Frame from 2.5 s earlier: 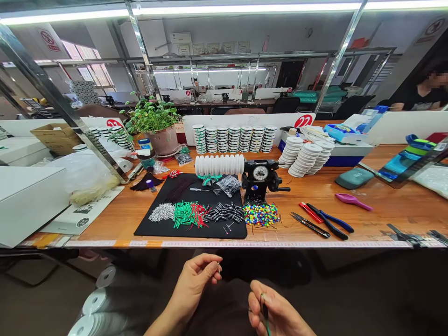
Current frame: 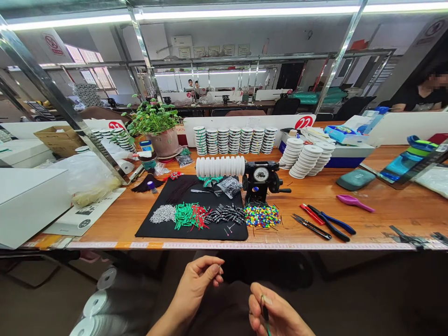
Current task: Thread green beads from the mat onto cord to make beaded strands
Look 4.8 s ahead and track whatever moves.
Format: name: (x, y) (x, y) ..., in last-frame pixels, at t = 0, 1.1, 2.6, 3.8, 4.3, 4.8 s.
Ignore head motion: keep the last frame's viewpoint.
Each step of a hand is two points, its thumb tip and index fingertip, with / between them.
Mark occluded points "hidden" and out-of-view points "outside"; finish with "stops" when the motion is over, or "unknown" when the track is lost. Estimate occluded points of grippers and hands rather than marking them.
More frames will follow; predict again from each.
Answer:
cord with green beads: (266, 320) (239, 285) (240, 280) (244, 283) (245, 281) (239, 278)
small silver metal piece: (219, 271) (233, 282) hidden hidden hidden hidden
left hand: (224, 266)/(225, 264) (236, 278)/(223, 281) (247, 285)/(233, 288) (252, 292)/(240, 292) (249, 287)/(243, 292) (247, 284)/(236, 285)
right hand: (262, 298)/(260, 308) (247, 285)/(246, 294) (247, 283)/(244, 290) (251, 282)/(247, 289) (252, 290)/(244, 292) (244, 280)/(241, 287)

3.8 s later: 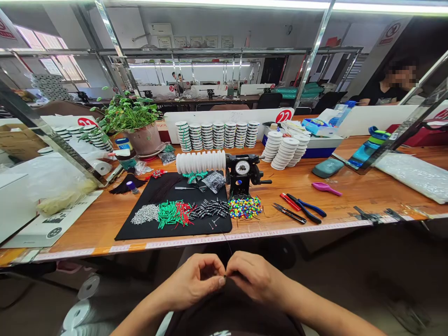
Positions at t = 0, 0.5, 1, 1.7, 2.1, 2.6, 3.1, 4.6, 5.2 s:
cord with green beads: (225, 275) (226, 273) (222, 271) (229, 267) (228, 253) (229, 239) (230, 233) stops
left hand: (232, 283)/(222, 284) (228, 279)/(225, 283) (227, 275)/(218, 278) (224, 275)/(217, 280) (224, 259)/(215, 267) (227, 244)/(220, 248) (229, 237)/(220, 241) stops
right hand: (232, 273)/(229, 280) (233, 280)/(226, 284) (227, 272)/(224, 279) (219, 206)/(220, 210) (230, 229)/(220, 219) (229, 255)/(227, 265) (222, 260)/(218, 264) (228, 233)/(222, 237) (228, 237)/(226, 239)

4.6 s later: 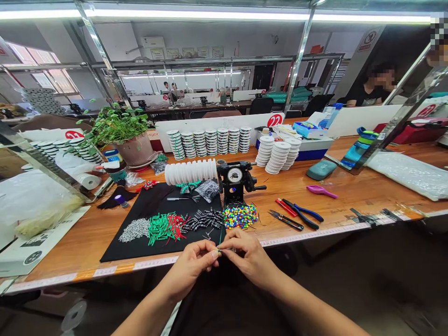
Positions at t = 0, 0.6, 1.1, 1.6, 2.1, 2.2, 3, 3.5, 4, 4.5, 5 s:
right hand: (223, 248)/(217, 253) (223, 253)/(221, 256) (222, 252)/(223, 253) (223, 252)/(224, 255) (223, 250)/(221, 251) (225, 249)/(221, 246) (215, 230)/(213, 234) (220, 262)/(216, 264) (229, 258)/(218, 260) (225, 230)/(222, 234) (222, 258)/(221, 266)

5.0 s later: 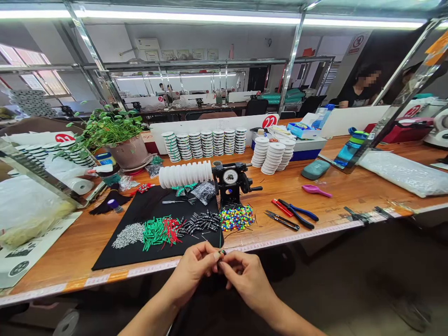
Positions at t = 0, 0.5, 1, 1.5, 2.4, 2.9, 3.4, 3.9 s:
left hand: (224, 253)/(215, 263) (212, 254)/(223, 255) (218, 252)/(215, 260) (215, 253)/(221, 258) (219, 255)/(216, 262) (214, 249)/(223, 255) (221, 255)/(219, 261) (215, 253)/(223, 259)
right hand: (219, 263)/(217, 271) (217, 237)/(215, 244) (225, 241)/(226, 248) (224, 251)/(219, 257) (223, 261)/(217, 267) (213, 232)/(214, 240) (225, 259)/(221, 264) (218, 239)/(217, 246)

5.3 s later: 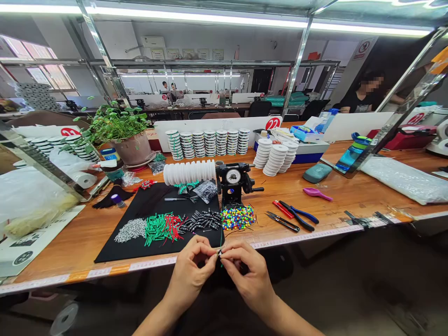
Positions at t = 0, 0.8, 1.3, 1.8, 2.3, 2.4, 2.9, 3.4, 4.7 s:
black-handled thread snips: (283, 221) (283, 221) (279, 215) (249, 286) (243, 284) (246, 283) (267, 216) (275, 219) (275, 219)
right hand: (225, 259)/(220, 262) (230, 266)/(230, 274) (282, 215)/(277, 217) (242, 280)/(251, 310) (234, 281)/(250, 308) (240, 276)/(253, 302) (263, 227)/(258, 224) (221, 264)/(217, 266) (218, 263)/(222, 264)

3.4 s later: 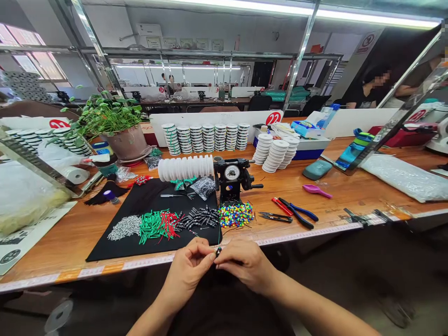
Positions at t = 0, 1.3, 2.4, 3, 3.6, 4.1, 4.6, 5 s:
right hand: (217, 264)/(214, 266) (215, 263)/(219, 263) (218, 258)/(220, 261) (219, 256)/(217, 260) (218, 256)/(217, 261) (214, 254)/(213, 262) (217, 249)/(210, 244) (214, 235)/(216, 244)

